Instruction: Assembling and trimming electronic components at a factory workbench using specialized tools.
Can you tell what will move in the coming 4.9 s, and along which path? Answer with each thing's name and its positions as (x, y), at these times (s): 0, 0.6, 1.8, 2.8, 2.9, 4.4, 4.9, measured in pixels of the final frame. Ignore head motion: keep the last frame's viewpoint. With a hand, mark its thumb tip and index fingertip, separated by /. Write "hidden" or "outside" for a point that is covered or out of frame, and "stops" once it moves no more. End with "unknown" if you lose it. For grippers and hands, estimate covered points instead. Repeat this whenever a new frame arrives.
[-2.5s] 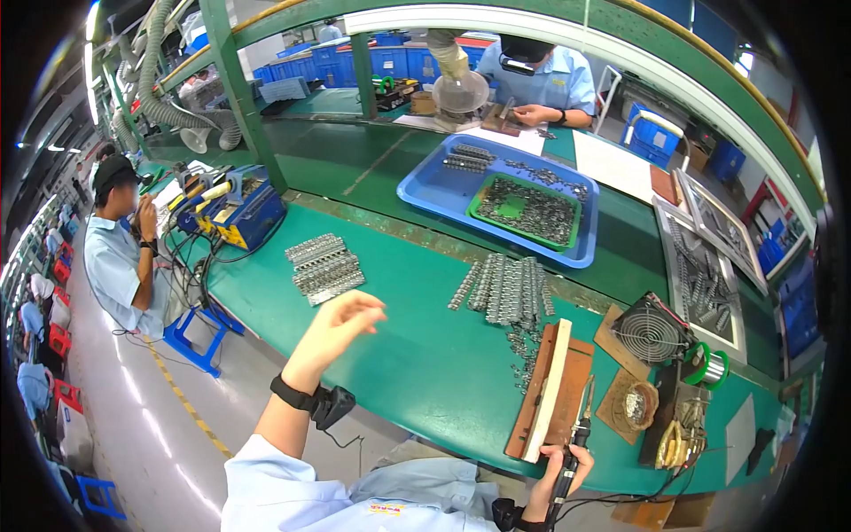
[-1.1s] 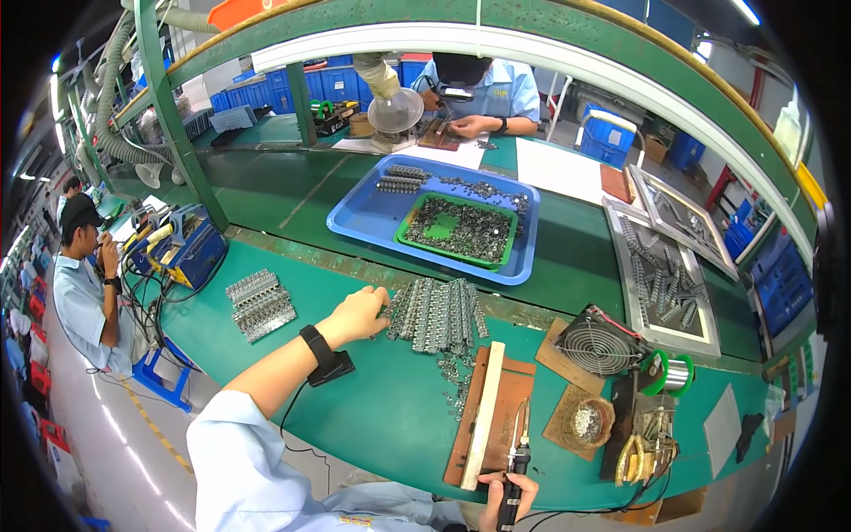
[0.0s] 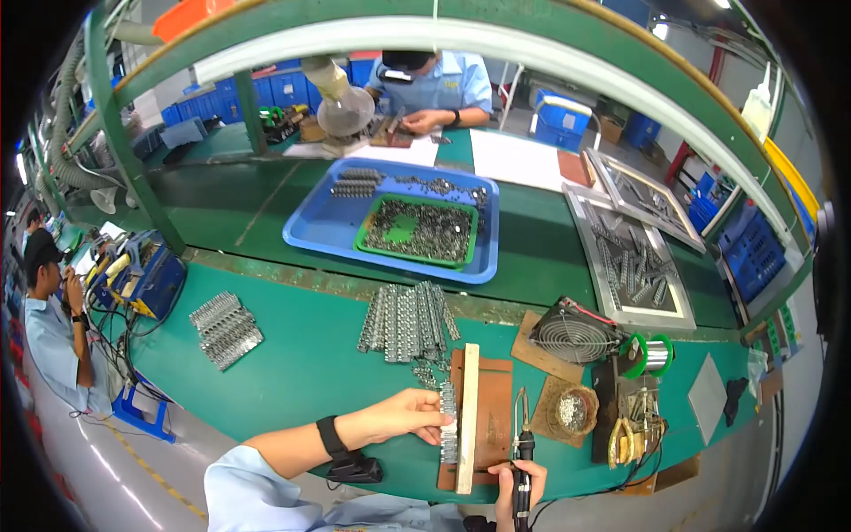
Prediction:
gray circuit board strip: (448, 422) (457, 434) stops
left hand: (452, 416)/(443, 422) (459, 435)/(453, 442) (460, 438)/(451, 442) (443, 390)/(432, 390) (439, 387)/(430, 385) (444, 404)/(442, 400) (445, 404)/(445, 406)

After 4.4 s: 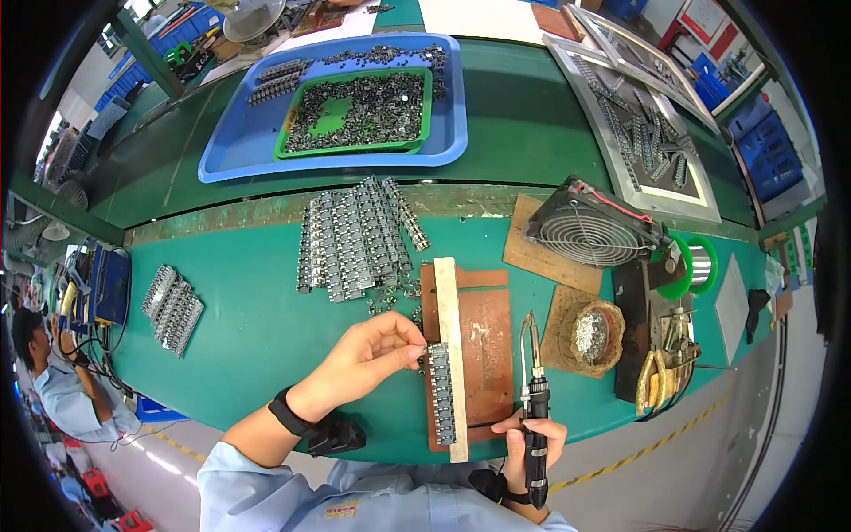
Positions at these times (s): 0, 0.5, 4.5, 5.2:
black soldering iron: (537, 402) (535, 402) (498, 425) (522, 413)
left hand: (421, 353)/(419, 346) (423, 352)/(424, 352) (425, 356)/(427, 363) (423, 353)/(426, 362)
right hand: (509, 429)/(529, 422) (507, 431)/(528, 423) (492, 456)/(517, 425) (517, 454)/(539, 419)

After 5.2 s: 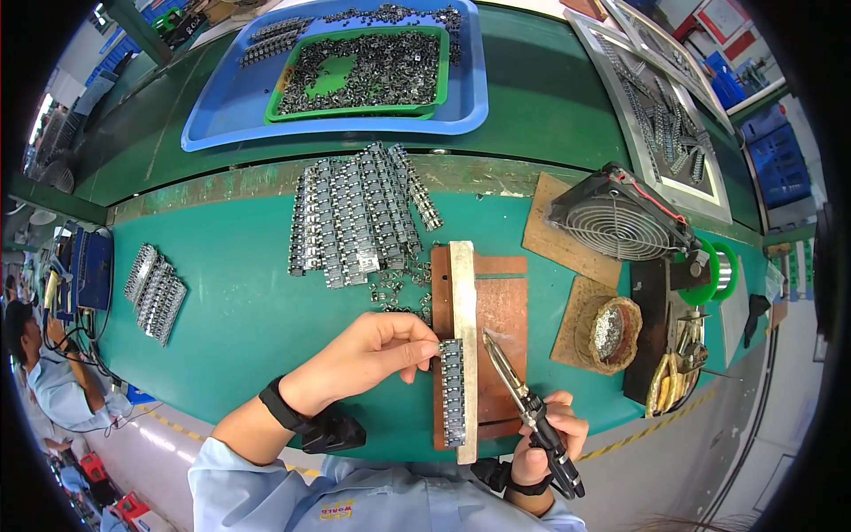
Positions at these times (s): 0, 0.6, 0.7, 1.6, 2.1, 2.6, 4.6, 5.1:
black soldering iron: (535, 414) (539, 413) (539, 414) (542, 412) (537, 413) (537, 413) (508, 433) (508, 435)
left hand: (432, 347)/(435, 357) (415, 363)/(412, 353) (413, 359)/(412, 353) (427, 365)/(424, 346) (427, 365)/(420, 338) (431, 367)/(433, 361) unknown
right hand: (529, 458)/(550, 419) (532, 454)/(552, 414) (535, 453)/(552, 414) (537, 454)/(554, 419) (535, 456)/(553, 422) (536, 455)/(554, 421) (501, 468)/(531, 435) (501, 470)/(531, 438)

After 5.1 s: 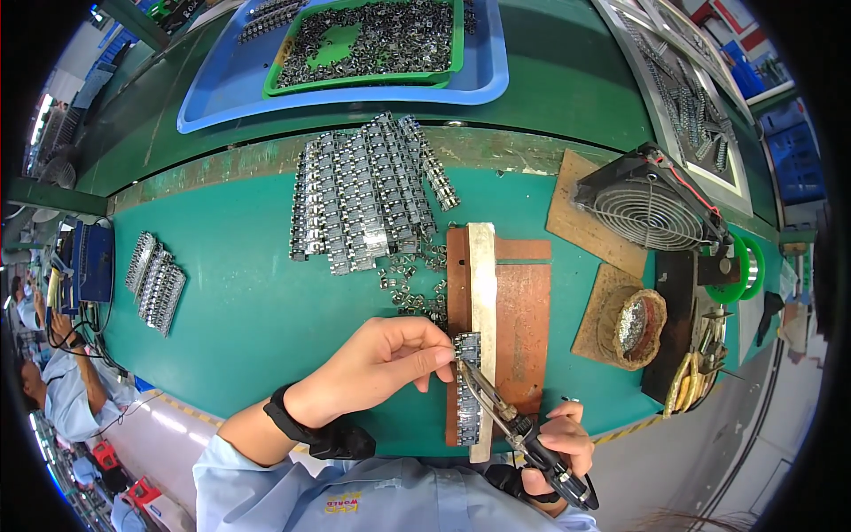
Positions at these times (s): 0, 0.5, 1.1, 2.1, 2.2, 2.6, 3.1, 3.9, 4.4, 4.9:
black soldering iron: (524, 434) (523, 432) (614, 410) (580, 406) stops
small metal connector: hidden hidden hidden hidden hidden hidden (429, 344) (448, 356) stops
left hand: (449, 354)/(453, 361) (448, 352)/(454, 361) (450, 355)/(455, 362) (421, 348)/(419, 335) (421, 357)/(421, 341) (430, 365)/(436, 356) (416, 350)/(414, 340) (435, 366)/(435, 350) (445, 368)/(445, 348) (443, 365)/(448, 369)
right hand: (514, 470)/(548, 438) (511, 467)/(546, 434) (593, 436)/(620, 423) (555, 436)/(590, 415) (555, 437)/(589, 413) (553, 435)/(585, 415) stops

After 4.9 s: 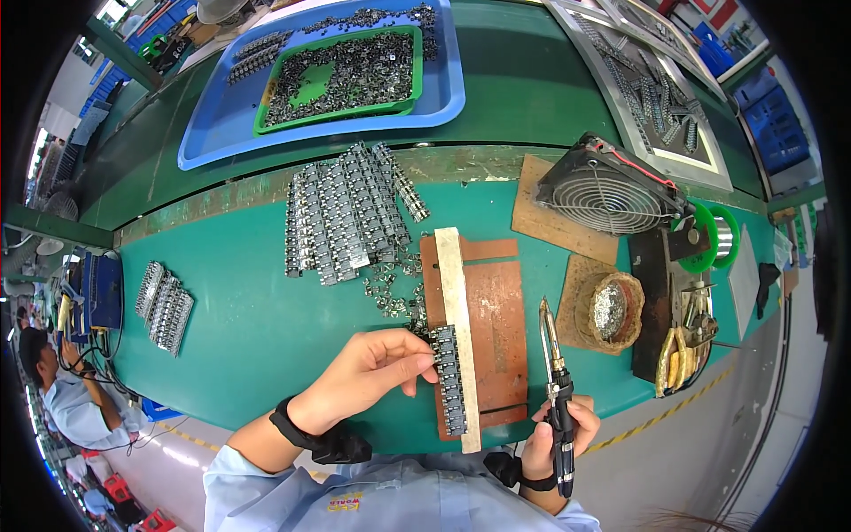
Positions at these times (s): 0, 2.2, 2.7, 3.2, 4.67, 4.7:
black soldering iron: (560, 391) (510, 428) (511, 433) (510, 434) (541, 390) (541, 389)
right hand: (539, 427)/(571, 403) (500, 470)/(533, 434) (500, 467)/(532, 436) (498, 466)/(530, 437) (523, 410)/(552, 395) (522, 410)/(552, 394)

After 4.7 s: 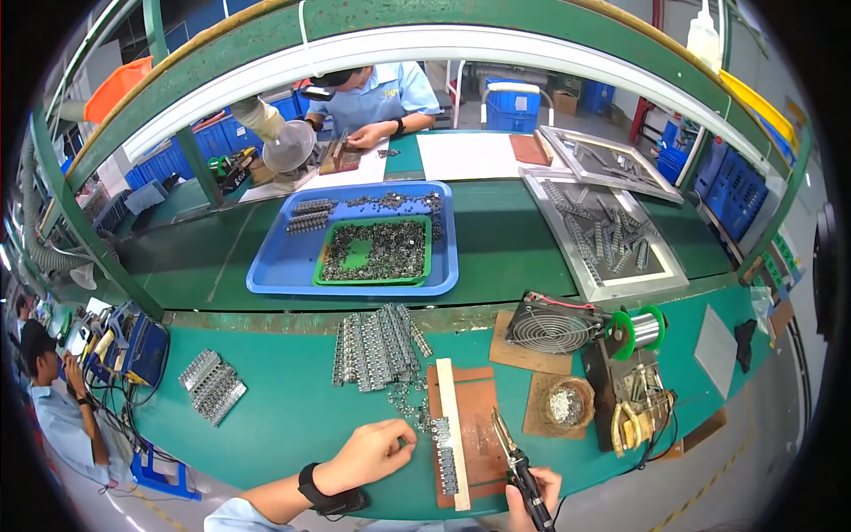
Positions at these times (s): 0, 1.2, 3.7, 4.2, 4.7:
black soldering iron: (520, 468) (526, 474) (497, 497) stops
left hand: (411, 450)/(413, 443) (428, 449)/(431, 449) (435, 449)/(435, 457) unknown
right hand: (506, 486)/(530, 471) (510, 496)/(540, 478) (490, 526)/(518, 499) stops

